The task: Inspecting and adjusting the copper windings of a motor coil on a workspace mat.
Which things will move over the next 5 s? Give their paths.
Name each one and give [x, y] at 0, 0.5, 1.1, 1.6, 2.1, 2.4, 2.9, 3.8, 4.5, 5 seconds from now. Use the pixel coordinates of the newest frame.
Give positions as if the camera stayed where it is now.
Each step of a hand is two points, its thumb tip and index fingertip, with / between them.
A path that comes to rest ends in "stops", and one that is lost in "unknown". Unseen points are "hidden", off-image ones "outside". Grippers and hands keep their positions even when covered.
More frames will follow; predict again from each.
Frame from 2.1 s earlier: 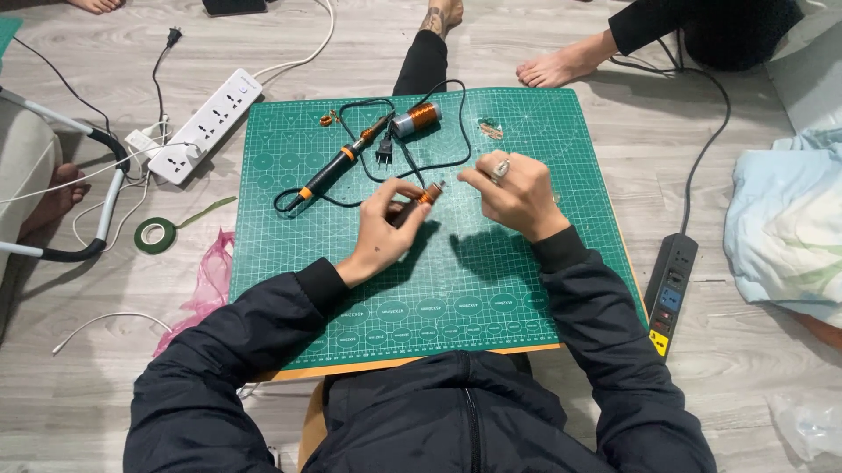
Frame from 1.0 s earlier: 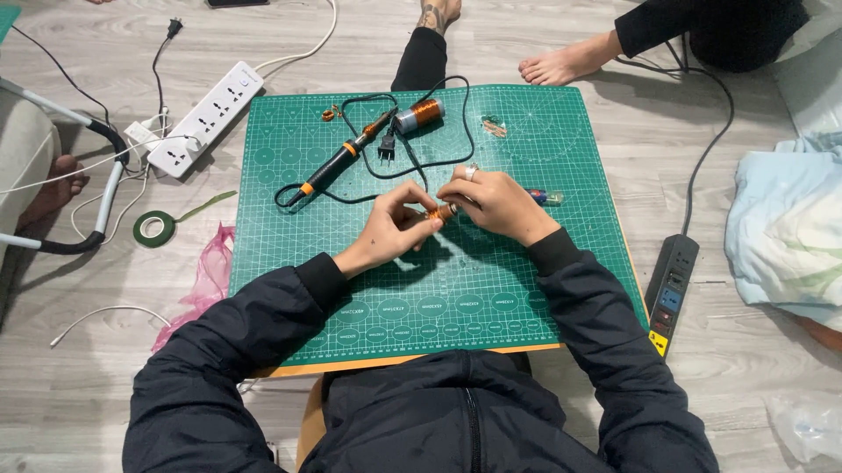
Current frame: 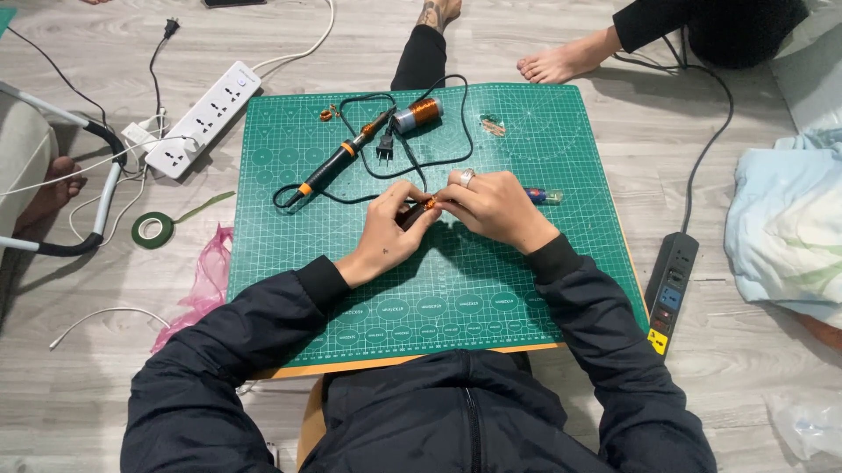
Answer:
dark cylindrical motor part with copper windings: [425, 206] [425, 188] [417, 181] [414, 179] [418, 182] [422, 186] [420, 185] [419, 183] [418, 183] [426, 187]
small loose coil of copper wire: hidden hidden [433, 193] [433, 188] [434, 188] [437, 185] [433, 188] hidden hidden [451, 183]
left hand: [436, 208]/[427, 199] [423, 194]/[416, 186] [416, 186]/[415, 177] [413, 182]/[414, 177] [418, 186]/[418, 178] [422, 191]/[422, 180] [419, 189]/[417, 179] [422, 189]/[417, 177] [423, 189]/[417, 177] [431, 195]/[425, 181]
right hand: [438, 196]/[445, 199] [434, 200]/[431, 198] [433, 205]/[427, 186] [433, 199]/[426, 179] [439, 196]/[432, 182] [438, 189]/[437, 176] [437, 191]/[441, 179] [428, 192]/[432, 172] [439, 188]/[430, 177] [441, 192]/[443, 174]

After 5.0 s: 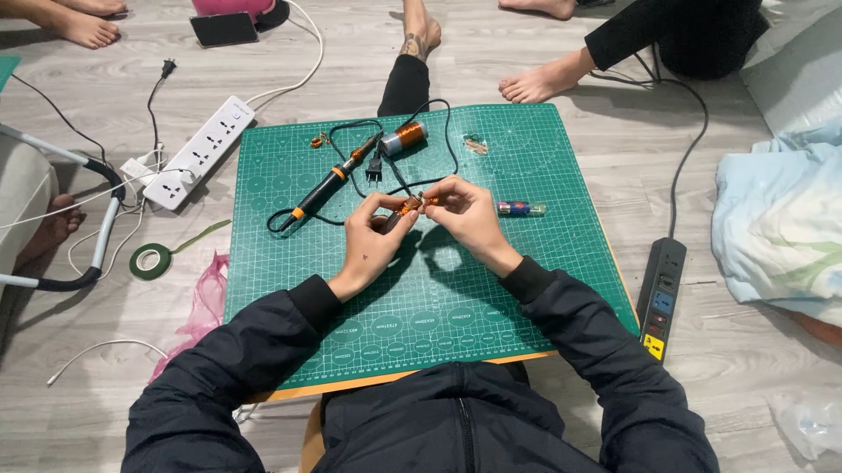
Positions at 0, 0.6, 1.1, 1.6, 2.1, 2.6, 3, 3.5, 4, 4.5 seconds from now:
left hand: [415, 213]/[408, 201] [407, 207]/[402, 197] [410, 209]/[404, 198] [409, 208]/[404, 198] [411, 210]/[406, 200] [412, 211]/[407, 200] [411, 210]/[406, 198] [411, 210]/[406, 199] [411, 207]/[406, 196] [400, 203]/[402, 192]

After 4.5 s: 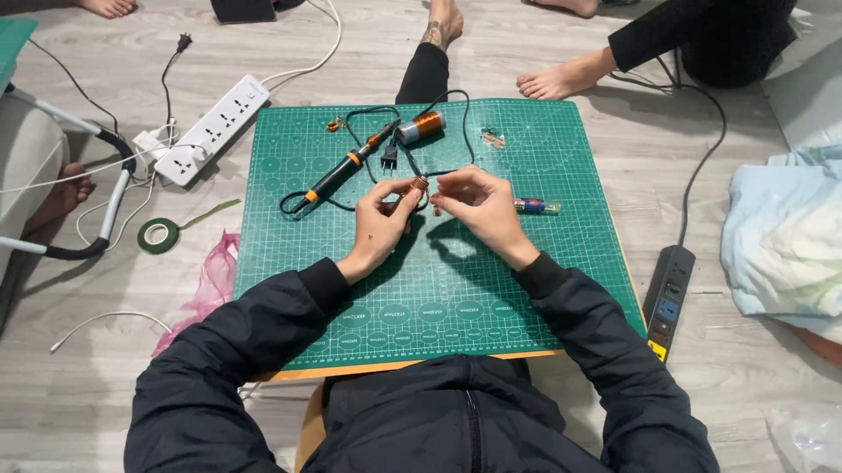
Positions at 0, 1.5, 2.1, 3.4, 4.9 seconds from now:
dark cylindrical motor part with copper windings: [417, 185] [405, 186] [399, 183] [382, 169] [411, 188]
small loose coil of copper wire: hidden hidden [451, 210] [469, 196] hidden
left hand: [415, 190]/[417, 179] [411, 188]/[412, 183] [403, 185]/[408, 182] [378, 169]/[392, 170] [409, 191]/[418, 183]
right hand: [434, 200]/[438, 178] [433, 202]/[424, 193] [427, 210]/[425, 210] [443, 203]/[457, 206] [438, 204]/[415, 208]

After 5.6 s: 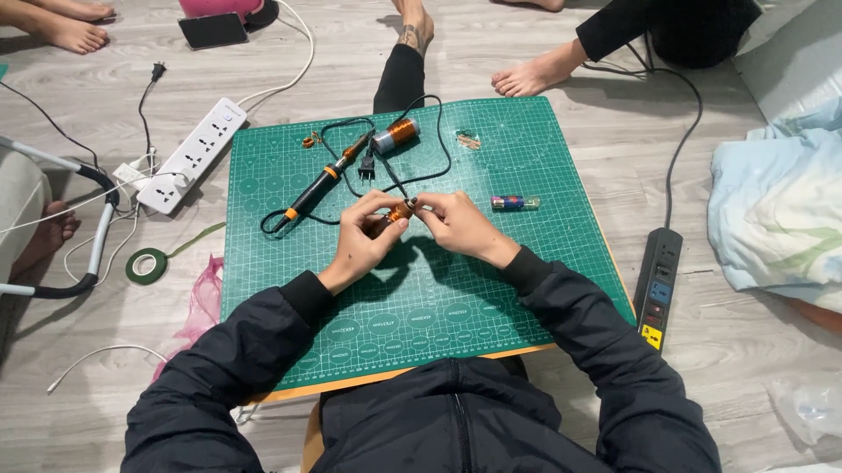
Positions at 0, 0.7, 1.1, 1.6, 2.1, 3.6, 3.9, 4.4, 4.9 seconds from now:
dark cylindrical motor part with copper windings: [399, 213] [421, 238] [424, 233] [409, 221] [400, 203] [366, 190] [358, 188] stops
left hand: [403, 218]/[405, 201] [419, 247]/[422, 228] [421, 245]/[422, 220] [414, 230]/[418, 209] [406, 212]/[401, 195] [386, 192]/[383, 197] [377, 186]/[371, 191] [403, 208]/[377, 196] [395, 203]/[374, 195]
right hand: [421, 212]/[407, 217] [425, 211]/[432, 211] [435, 201]/[432, 208] [421, 209]/[424, 210] [420, 207]/[414, 210] [416, 208]/[417, 193] [418, 205]/[411, 195] [414, 205]/[409, 203] [417, 208]/[408, 203]

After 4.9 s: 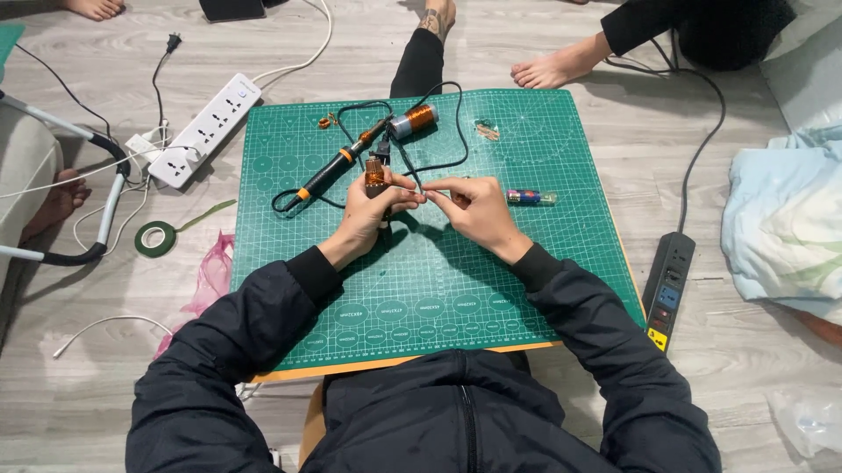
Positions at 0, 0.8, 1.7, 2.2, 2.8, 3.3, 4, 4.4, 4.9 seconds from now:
small loose coil of copper wire: [460, 201] [459, 203] [475, 192] [483, 187] [484, 175] [511, 161] [545, 141] [562, 129] [566, 148]
left hand: [409, 189]/[388, 180] [418, 196]/[391, 182] [410, 191]/[394, 195] [404, 185]/[388, 192] [409, 194]/[395, 195] [411, 207]/[404, 204] [406, 196]/[394, 194] stops
right hand: [432, 195]/[423, 189] [429, 202]/[424, 195] [439, 178]/[435, 178] [462, 197]/[460, 194] [448, 176]/[447, 171] [462, 157]/[459, 157] [512, 122]/[516, 122] [547, 112]/[547, 117] [508, 145]/[521, 105]

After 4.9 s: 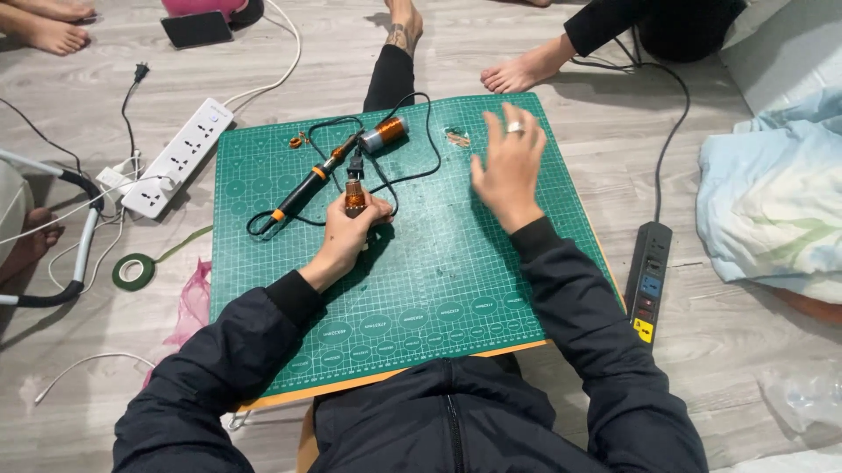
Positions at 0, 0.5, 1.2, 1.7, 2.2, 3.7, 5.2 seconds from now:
dark cylindrical motor part with copper windings: [354, 200] [360, 222] [405, 237] [399, 207] [394, 193] [404, 208] [411, 229]
small loose coil of copper wire: [525, 156] [524, 192] [524, 192] [524, 192] [524, 192] [482, 191] hidden
left hand: [386, 206]/[372, 207] [393, 210]/[382, 224] [420, 243]/[406, 224] [403, 229]/[393, 202] [395, 209]/[391, 185] [407, 222]/[397, 201] [420, 239]/[417, 220]
right hand: [479, 154]/[486, 115] [400, 217]/[387, 207] [419, 212]/[408, 213] [425, 208]/[417, 206] [424, 212]/[409, 208] [409, 207]/[417, 212] [413, 210]/[423, 211]

